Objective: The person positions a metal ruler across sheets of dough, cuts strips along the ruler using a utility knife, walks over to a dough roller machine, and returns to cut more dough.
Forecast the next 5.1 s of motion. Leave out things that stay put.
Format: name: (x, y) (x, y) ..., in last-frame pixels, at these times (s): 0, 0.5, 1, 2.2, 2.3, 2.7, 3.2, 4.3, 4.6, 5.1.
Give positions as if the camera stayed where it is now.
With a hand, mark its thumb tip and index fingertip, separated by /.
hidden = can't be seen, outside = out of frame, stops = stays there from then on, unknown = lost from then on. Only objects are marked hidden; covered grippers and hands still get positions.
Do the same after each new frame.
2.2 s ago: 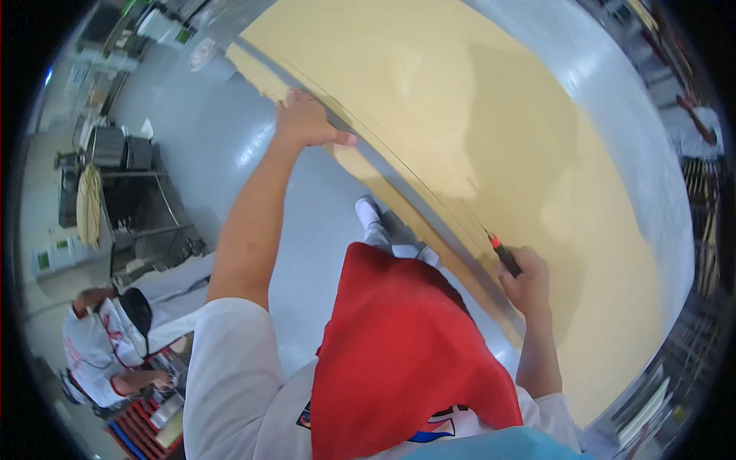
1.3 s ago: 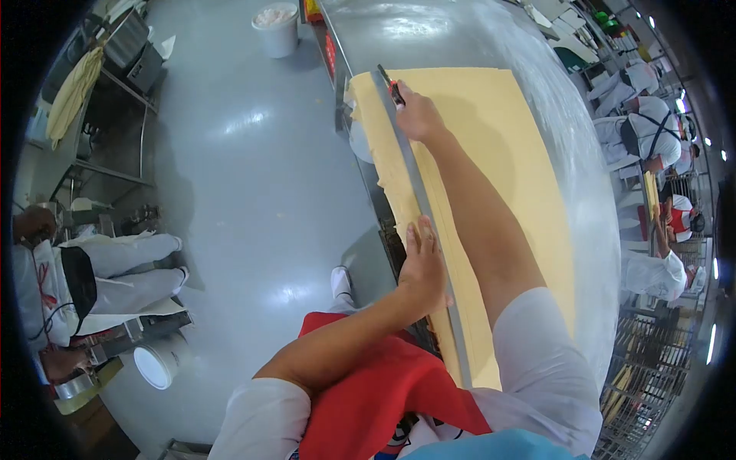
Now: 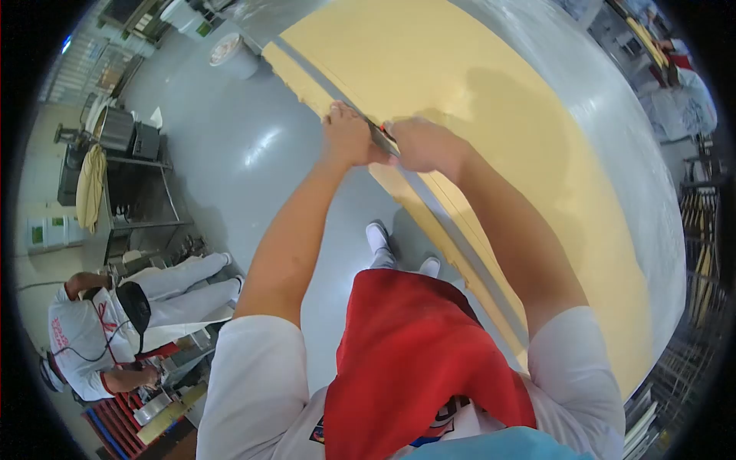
red and black utility knife: (386, 135) (438, 183) (513, 289) (560, 384) (560, 384) (580, 377) (523, 324) stops
long metal ruler: (403, 169) (403, 169) (403, 169) (403, 169) (403, 169) (403, 169) (442, 205) (406, 167) stops
left hand: (390, 163)/(352, 113) (413, 187)/(380, 139) (445, 222)/(410, 167) (493, 291)/(467, 263) (489, 291)/(466, 255) (498, 302)/(480, 253) (460, 260)/(480, 258) (383, 153)/(384, 139) stops
right hand: (408, 150)/(398, 143) (460, 212)/(444, 193) (528, 316)/(516, 287) (570, 400)/(564, 383) (570, 400)/(564, 383) (575, 396)/(579, 382) (524, 342)/(534, 335) (520, 334)/(529, 323) stops

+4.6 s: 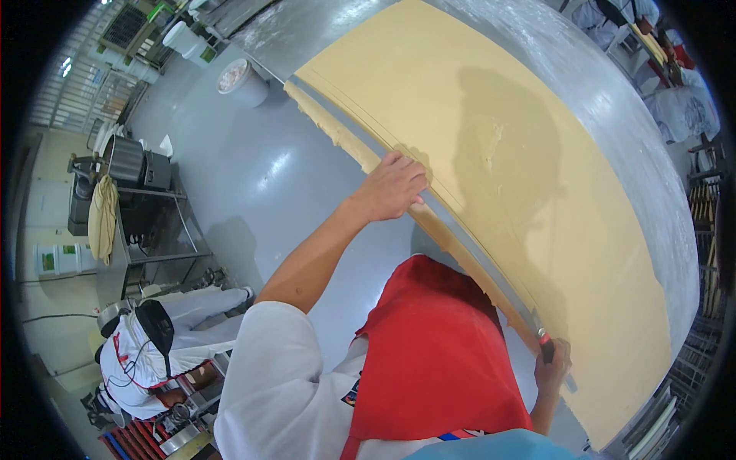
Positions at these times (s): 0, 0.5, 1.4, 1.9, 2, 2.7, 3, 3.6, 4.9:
red and black utility knife: (544, 340) (546, 341) (551, 353) (545, 363) (544, 362) (546, 363) (545, 362) (542, 363) (373, 123)
long metal ruler: (440, 214) (445, 213) (449, 244) (453, 283) (453, 280) (451, 280) (448, 279) (448, 284) (414, 169)
left hand: (421, 203)/(423, 188) (422, 204)/(425, 190) (413, 183)/(411, 177) (417, 188)/(415, 182) (415, 187)/(413, 182) (416, 188)/(416, 180) (408, 181)/(411, 177) (412, 183)/(412, 178) (341, 137)/(346, 143)
right hand: (546, 352)/(553, 341) (545, 354)/(553, 343) (550, 365)/(561, 356) (551, 379)/(553, 376) (550, 379)/(553, 375) (552, 378)/(554, 376) (550, 376)/(552, 375) (547, 380)/(551, 374) (388, 142)/(378, 113)

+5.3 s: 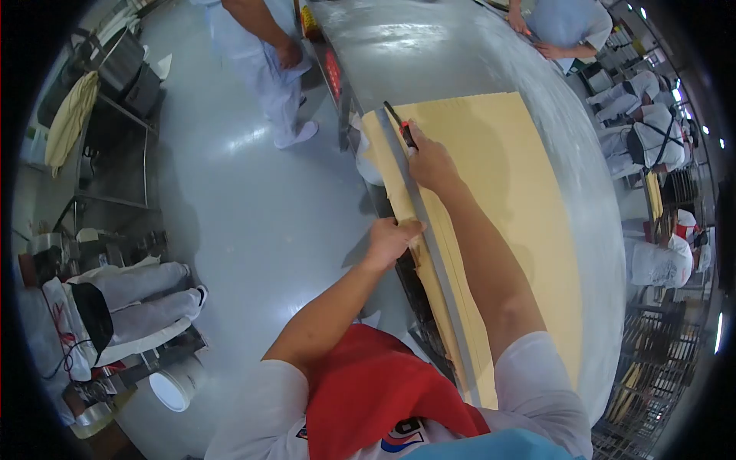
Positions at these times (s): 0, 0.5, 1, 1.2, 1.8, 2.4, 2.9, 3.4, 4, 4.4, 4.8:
red and black utility knife: (405, 128) (399, 123) (438, 213) (457, 273) (470, 310) (485, 375) (491, 421) (492, 430) outside outside outside
long metal ruler: (423, 221) (429, 220) (435, 270) stops
left hand: (419, 225)/(414, 228) (423, 224)/(419, 229) (428, 231)/(421, 235) (427, 229)/(421, 233) (458, 331)/(454, 330) (465, 356)/(457, 358) (471, 378)/(466, 376) (478, 420)/(478, 416) (481, 426)/(478, 422) (483, 435)/(480, 430) (483, 435)/(480, 431)
right hand: (412, 149)/(416, 120) (416, 140)/(406, 115) (456, 230)/(442, 206) (475, 291)/(464, 269) (483, 325)/(476, 316) (496, 386)/(488, 372) (500, 434)/(495, 419) (497, 437)/(495, 427) outside outside outside

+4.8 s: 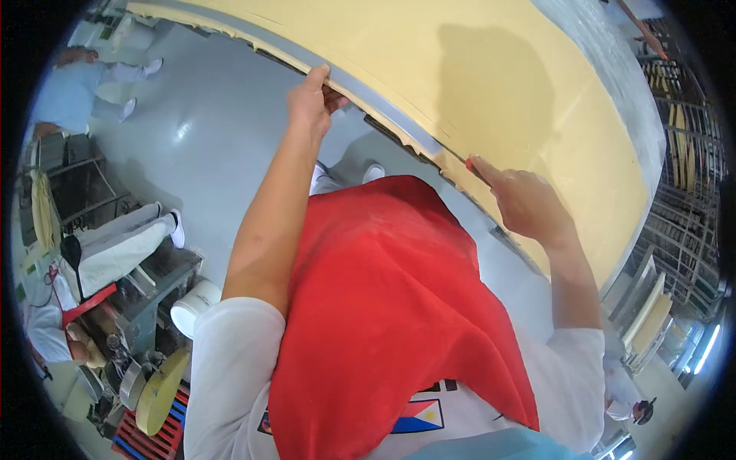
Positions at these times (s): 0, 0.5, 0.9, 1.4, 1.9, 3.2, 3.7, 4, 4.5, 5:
red and black utility knife: (471, 166) (510, 145) (380, 80) (305, 53) (284, 40) (316, 53) (317, 61) (310, 55) stops
long metal ruler: (301, 54) (301, 54) (260, 33) (208, 13) (190, 6) (203, 10) (251, 36) (273, 48) stops
left hand: (326, 66)/(332, 72) (324, 73)/(289, 74) (285, 61)/(293, 47) (182, 13)/(186, 2) (164, 5)/outside (170, 8)/outside (175, 11)/(182, 2) stops
right hand: (504, 192)/(480, 160) (526, 186)/(517, 153) (386, 104)/(395, 85) (309, 69)/(312, 50) (291, 49)/(289, 31) (324, 68)/(325, 48) (336, 81)/(341, 74) (326, 78)/(336, 73) stops

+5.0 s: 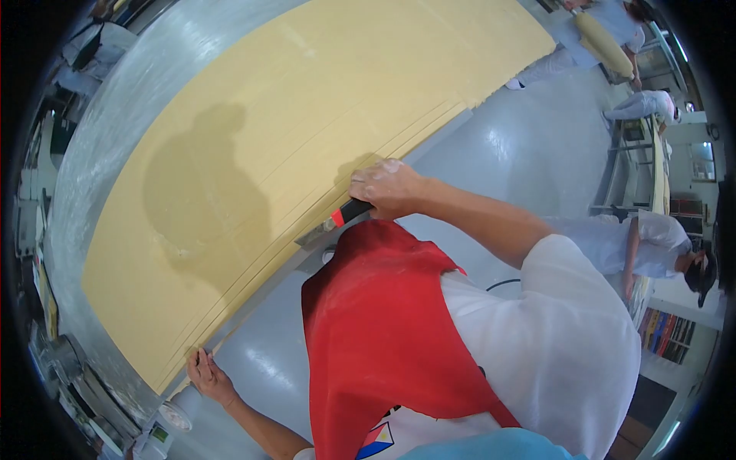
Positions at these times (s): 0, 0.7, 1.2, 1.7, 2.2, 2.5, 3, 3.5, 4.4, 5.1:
red and black utility knife: (339, 217) (339, 217) (346, 211) (349, 205) (317, 210) (170, 341) (161, 393) (162, 397) (194, 360) (251, 295)
long metal ruler: (293, 262) (294, 262) (293, 267) (280, 255) (267, 251) (243, 252) (225, 244) (279, 231) stops
left hand: (206, 356)/(199, 350) (206, 356)/(199, 349) (211, 343)/(196, 353) (213, 340)/(211, 333) (213, 336)/(214, 330) (216, 334)/(215, 328) (216, 336)/(213, 327) (220, 327)/(214, 322) (214, 337)/(211, 330) (216, 335)/(219, 331)
right hand: (372, 206)/(365, 197) (374, 206)/(367, 196) (370, 202)/(361, 193) (368, 201)/(352, 195) (334, 212)/(313, 207) (183, 336)/(162, 336) (163, 389)/(153, 390) (158, 394)/(159, 394) (191, 353)/(185, 359) (266, 272)/(243, 290)

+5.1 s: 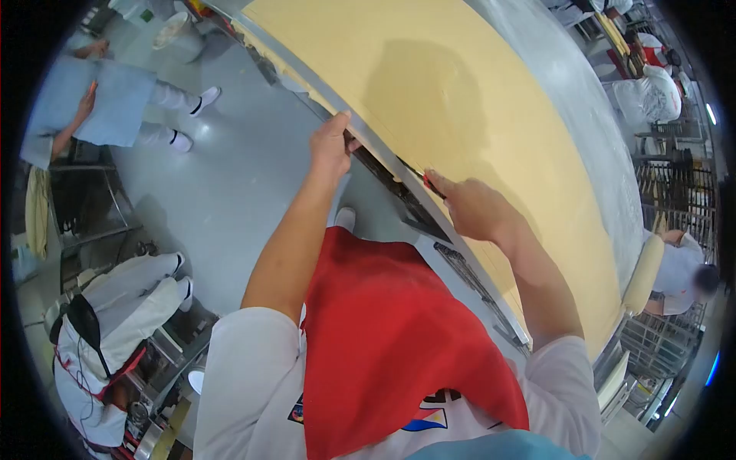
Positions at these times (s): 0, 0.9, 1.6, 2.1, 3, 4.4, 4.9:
red and black utility knife: (430, 183) (470, 238) (488, 267) (510, 300) (542, 360) (513, 278) (542, 288)
long metal ruler: (397, 168) (397, 168) (397, 168) (397, 168) (397, 168) (411, 114) (430, 103)
thin strip of dough: hidden hidden hidden hidden hidden (441, 203) (414, 191)
left hand: (348, 113)/(351, 117) (408, 171)/(412, 174) (424, 186)/(411, 171) (435, 203)/(434, 192) (475, 236)/(457, 227) (450, 213)/(458, 212) (427, 200)/(418, 203)
right hand: (462, 208)/(433, 173) (495, 259)/(475, 233) (508, 286)/(492, 261) (524, 315)/(512, 294) (551, 370)/(545, 356) (510, 296)/(517, 294) (536, 296)/(541, 293)

